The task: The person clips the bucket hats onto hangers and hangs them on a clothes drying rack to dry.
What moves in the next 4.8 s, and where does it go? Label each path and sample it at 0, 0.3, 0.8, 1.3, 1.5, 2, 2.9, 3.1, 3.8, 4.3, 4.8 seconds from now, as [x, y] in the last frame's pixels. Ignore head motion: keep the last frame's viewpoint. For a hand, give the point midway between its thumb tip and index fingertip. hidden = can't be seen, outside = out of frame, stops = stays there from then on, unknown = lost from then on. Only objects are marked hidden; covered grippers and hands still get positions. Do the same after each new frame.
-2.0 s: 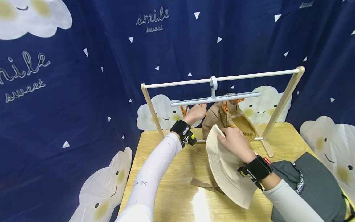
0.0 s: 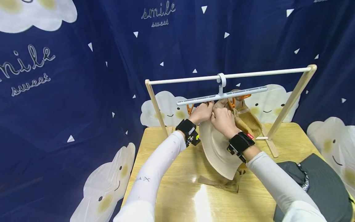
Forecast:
cream bucket hat: [218, 149] [221, 142] [222, 138] [224, 129] stops
dark gray wide-brim hat: [316, 187] [316, 187] [316, 187] [316, 187] [316, 187] [316, 187] hidden hidden hidden [294, 186] [290, 187]
left hand: [212, 108] [215, 108] [209, 108] [200, 110] [198, 109] [196, 98] [201, 100] stops
right hand: [216, 116] [217, 116] [220, 125] [231, 132] [242, 137] [290, 154] unknown

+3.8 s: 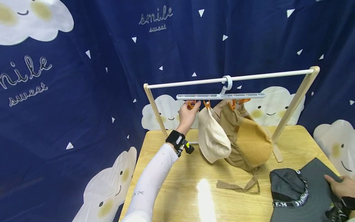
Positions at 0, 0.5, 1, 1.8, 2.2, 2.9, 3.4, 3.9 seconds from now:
dark gray wide-brim hat: hidden [297, 193] [292, 195] [280, 187] [259, 183] [235, 178] [216, 180] [204, 173]
left hand: [200, 102] [199, 102] [199, 102] [200, 108] stops

